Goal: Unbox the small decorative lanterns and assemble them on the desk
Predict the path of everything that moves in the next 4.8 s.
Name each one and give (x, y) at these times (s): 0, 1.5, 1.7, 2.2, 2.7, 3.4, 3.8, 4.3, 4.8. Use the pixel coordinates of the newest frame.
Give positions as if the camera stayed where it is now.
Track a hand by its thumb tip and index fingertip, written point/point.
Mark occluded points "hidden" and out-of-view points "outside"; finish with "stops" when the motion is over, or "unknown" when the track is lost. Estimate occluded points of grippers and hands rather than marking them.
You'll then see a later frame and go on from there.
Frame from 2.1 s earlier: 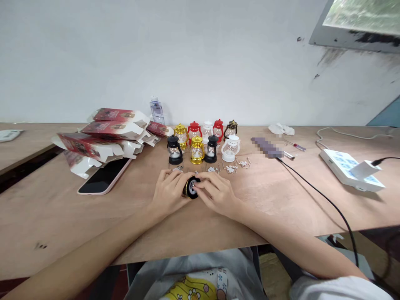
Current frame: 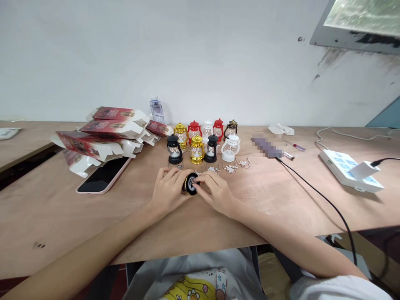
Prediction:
bronze mini lantern: (189, 183) (181, 176) (186, 181) (187, 182) stops
left hand: (194, 183)/(193, 174) (193, 179)/(201, 180) (187, 178)/(197, 175) (188, 180)/(196, 174) stops
right hand: (197, 185)/(195, 185) (195, 187)/(199, 195) (215, 167)/(226, 175) (249, 161)/(251, 164) unknown

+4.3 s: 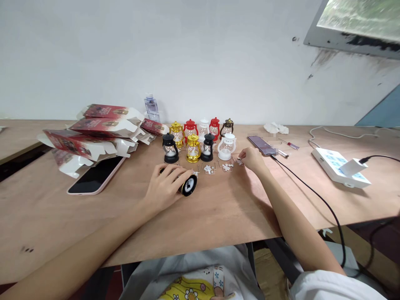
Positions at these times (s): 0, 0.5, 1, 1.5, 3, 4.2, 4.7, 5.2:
bronze mini lantern: (183, 182) (183, 183) (184, 185) (185, 190) (243, 144) stops
black mini lantern: (170, 148) (170, 148) (170, 148) (170, 148) (170, 148) (195, 171) (204, 167) (205, 173)
left hand: (185, 180)/(192, 174) (183, 182)/(193, 175) (186, 183)/(195, 177) (189, 186)/(197, 181) (164, 160)/(152, 143) (194, 180)/(196, 161) (177, 167)/(176, 166) (175, 166)/(177, 168)
right hand: (246, 160)/(239, 159) (246, 157)/(238, 155) (244, 156)/(237, 158) (244, 158)/(237, 160) (241, 141)/(246, 137) (200, 174)/(199, 163) (197, 181)/(197, 166) (195, 186)/(195, 168)

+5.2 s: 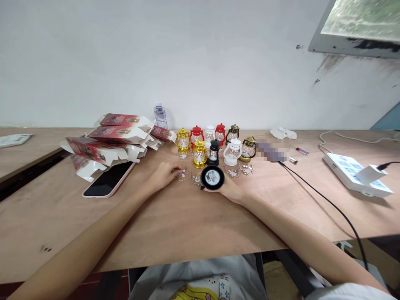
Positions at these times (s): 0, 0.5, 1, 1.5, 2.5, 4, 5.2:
left hand: (182, 171)/(184, 173) (194, 171)/(196, 170) (201, 180)/(202, 181) (204, 179)/(201, 179) (184, 170)/(185, 172) (181, 167)/(180, 168) (203, 177)/(203, 179)
right hand: (202, 191)/(202, 173) (202, 189)/(204, 176) (201, 189)/(203, 176) (201, 188)/(203, 177) (204, 183)/(207, 174) stops

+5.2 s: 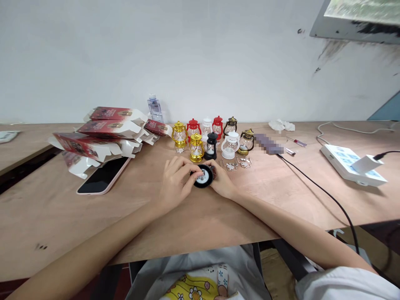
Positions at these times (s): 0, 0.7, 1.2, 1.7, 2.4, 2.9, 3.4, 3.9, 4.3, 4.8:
black mini lantern: (204, 175) (203, 178) (204, 173) (208, 166) (207, 167) (207, 167) (205, 169) (202, 171) stops
small white battery cover: hidden hidden hidden hidden (175, 167) (178, 157) (171, 153) (183, 159) (197, 173) (197, 170)
left hand: (199, 171)/(199, 173) (206, 177)/(207, 170) (197, 167)/(199, 161) unknown

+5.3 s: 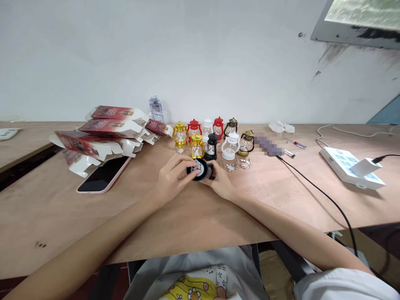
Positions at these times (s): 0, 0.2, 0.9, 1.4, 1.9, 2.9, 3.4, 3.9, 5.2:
left hand: (198, 170)/(199, 167) (197, 169)/(198, 168) (200, 172)/(200, 168) (197, 172)/(200, 170) (196, 175)/(203, 175) (199, 172)/(200, 166) (203, 173)/(201, 163) (202, 173)/(199, 170) unknown

